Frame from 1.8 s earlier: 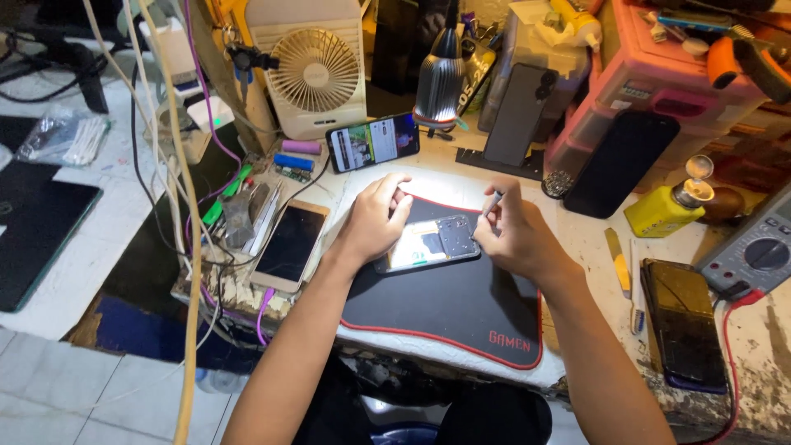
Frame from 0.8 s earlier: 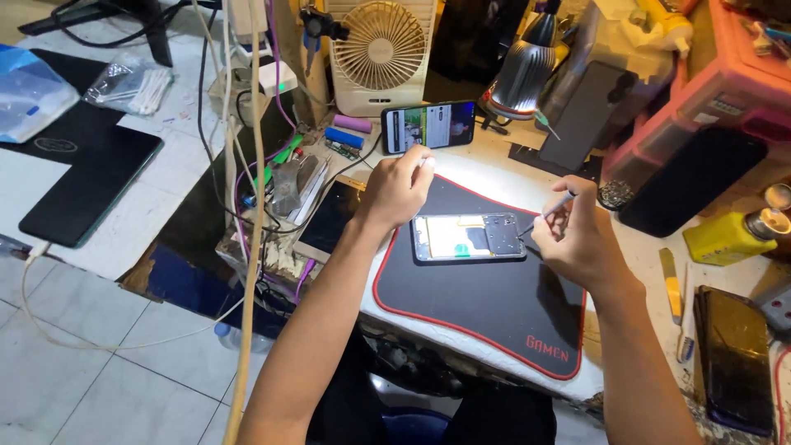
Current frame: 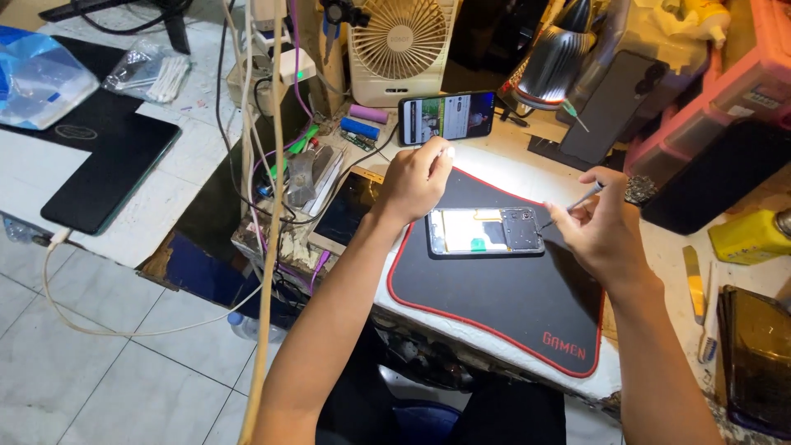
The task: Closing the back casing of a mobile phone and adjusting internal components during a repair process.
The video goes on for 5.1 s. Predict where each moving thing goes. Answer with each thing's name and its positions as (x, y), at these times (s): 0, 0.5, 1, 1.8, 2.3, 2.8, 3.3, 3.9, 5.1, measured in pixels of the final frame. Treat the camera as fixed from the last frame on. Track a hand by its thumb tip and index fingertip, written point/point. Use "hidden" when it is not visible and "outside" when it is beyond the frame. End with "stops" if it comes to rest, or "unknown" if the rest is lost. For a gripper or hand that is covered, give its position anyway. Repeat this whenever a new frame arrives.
small silver precision screwdriver: (576, 203) (566, 205) (546, 207) (539, 202) (535, 202) (536, 198) (537, 200) (569, 213) (561, 213)
left hand: (446, 152)/(448, 165) (507, 227)/(514, 214) (492, 181)/(470, 198) (485, 206)/(486, 200) (483, 193)/(480, 197) (483, 193)/(479, 197) (492, 218)/(488, 207) (494, 255)/(507, 194) (497, 255)/(506, 187)
right hand: (549, 213)/(585, 185) (543, 209)/(577, 184) (533, 213)/(554, 188) (523, 221)/(542, 191) (523, 216)/(533, 182) (526, 213)/(536, 184) (522, 212)/(538, 187) (549, 221)/(572, 201) (545, 226)/(563, 204)

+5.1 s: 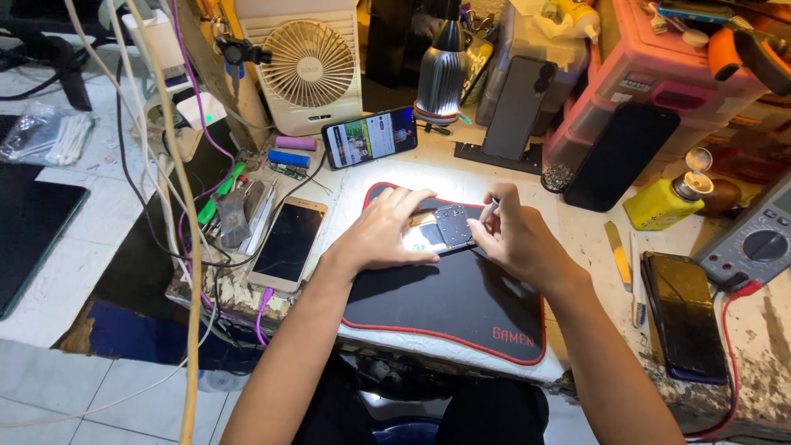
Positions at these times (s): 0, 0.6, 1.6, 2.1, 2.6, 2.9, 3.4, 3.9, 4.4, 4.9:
small silver precision screwdriver: (487, 213) (494, 210) (493, 212) (489, 215) (488, 209) (503, 207) (503, 204) (498, 207) stops
left hand: (437, 262)/(435, 196) (361, 170)/(359, 154) (407, 279)/(380, 245) (401, 195)/(413, 180) (427, 212)/(429, 207) (438, 224)/(443, 218) (439, 226)/(441, 217) (429, 266)/(424, 209) (433, 259)/(425, 208) (431, 220)/(423, 209)
right hand: (476, 227)/(486, 204) (478, 222)/(492, 198) (482, 228)/(500, 198) (476, 226)/(493, 200) (476, 227)/(482, 195) (484, 215)/(499, 192) (488, 215)/(500, 194) (484, 219)/(494, 194) (483, 224)/(493, 190) (484, 229)/(492, 189)

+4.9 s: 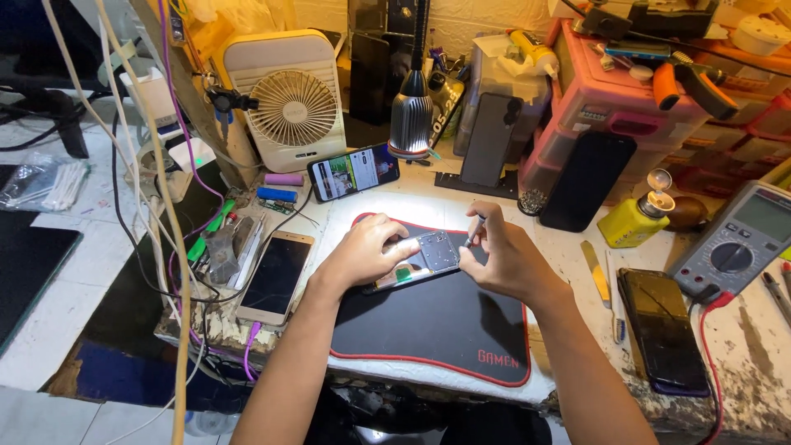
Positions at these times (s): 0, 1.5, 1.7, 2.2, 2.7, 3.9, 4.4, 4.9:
small silver precision screwdriver: (473, 232) (451, 238) (452, 239) (451, 244) (451, 235) (467, 265) (464, 253) (456, 231)
left hand: (414, 246)/(407, 236) (409, 245)/(408, 237) (409, 246)/(408, 237) (409, 239)/(409, 235) (415, 238)/(412, 234) (408, 237)/(408, 232) (417, 247)/(417, 240) (403, 228)/(410, 231)
right hand: (465, 253)/(468, 215) (441, 252)/(448, 230) (440, 255)/(449, 228) (442, 259)/(446, 230) (444, 251)/(448, 225) (480, 267)/(478, 268) (476, 257)/(470, 259) (467, 235)/(458, 231)

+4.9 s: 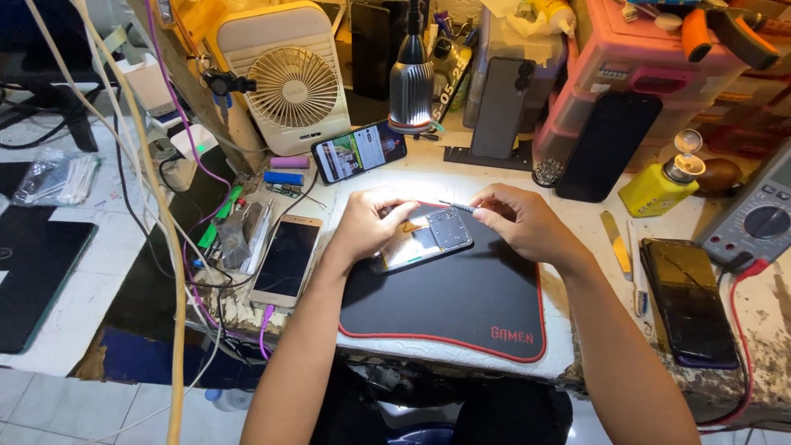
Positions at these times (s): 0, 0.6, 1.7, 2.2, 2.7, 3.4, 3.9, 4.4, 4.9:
small silver precision screwdriver: (463, 208) (457, 231) (448, 218) (431, 208) (469, 210) (451, 195) (475, 208) (440, 212) (476, 228)
left hand: (409, 207)/(416, 209) (388, 213)/(394, 205) (389, 209)/(393, 205) (411, 207)/(410, 206) (388, 207)/(393, 206) (402, 200)/(405, 200) (395, 203)/(397, 198) (416, 207)/(417, 207) (389, 202)/(392, 204)
right hand: (476, 211)/(466, 208) (474, 228)/(466, 227) (463, 219)/(454, 214) (450, 214)/(439, 208) (479, 214)/(472, 210) (471, 201)/(460, 196) (490, 212)/(482, 209) (453, 213)/(443, 206) (494, 225)/(488, 225)

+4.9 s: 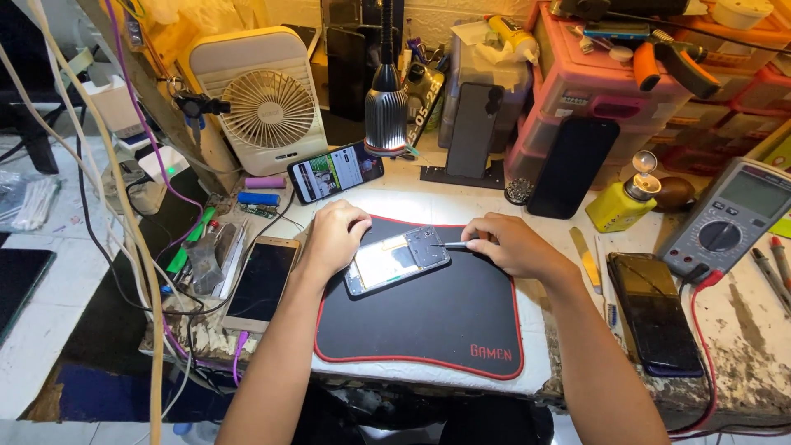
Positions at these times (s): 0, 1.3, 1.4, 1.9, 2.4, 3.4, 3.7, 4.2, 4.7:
small silver precision screwdriver: (454, 245) (455, 233) (453, 233) (424, 226) (437, 233) (419, 233) (441, 245) (447, 263) (421, 238)
left hand: (368, 221)/(370, 222) (366, 214)/(370, 216) (366, 217)/(369, 219) (390, 229)/(392, 217) (373, 224)/(370, 226) (395, 232)/(397, 228) (378, 225)/(376, 224) (365, 230)/(367, 229) (396, 240)/(400, 233)
right hand: (471, 242)/(465, 242) (473, 233)/(467, 234) (471, 236)/(465, 235) (445, 229)/(439, 225) (452, 234)/(443, 231) (431, 234)/(422, 230) (451, 242)/(443, 244) (460, 258)/(451, 261) (437, 240)/(427, 237)

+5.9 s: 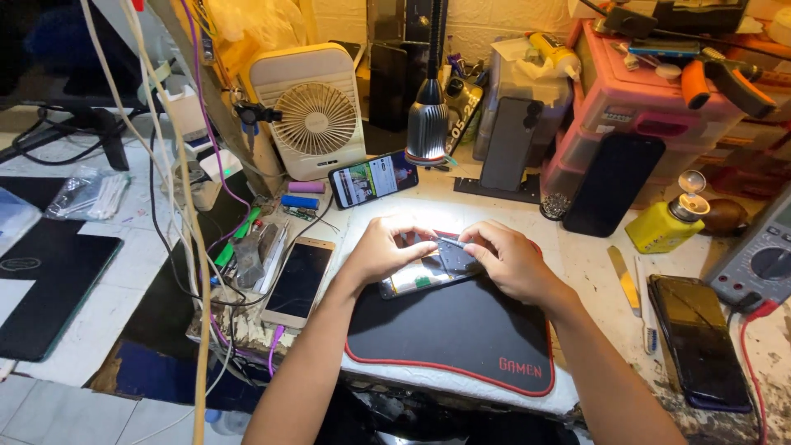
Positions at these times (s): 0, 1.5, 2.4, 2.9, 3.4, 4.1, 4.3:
opened smartphone with exposed internals: (429, 267) (474, 272) (463, 272) (463, 272) (465, 271) (475, 274) (477, 274)
small silver precision screwdriver: (455, 244) (541, 223) (446, 230) (441, 228) (431, 231) (437, 231) (439, 235)
left hand: (432, 251)/(434, 242) (448, 245)/(448, 222) (394, 222)/(403, 220) (408, 259)/(416, 257) (426, 300)/(417, 260) (433, 300)/(428, 260) (427, 283)/(434, 254)
right hand: (467, 245)/(460, 243) (539, 219)/(540, 216) (436, 240)/(440, 217) (431, 237)/(437, 217) (428, 233)/(428, 217) (430, 228)/(435, 215) (438, 241)/(434, 217)

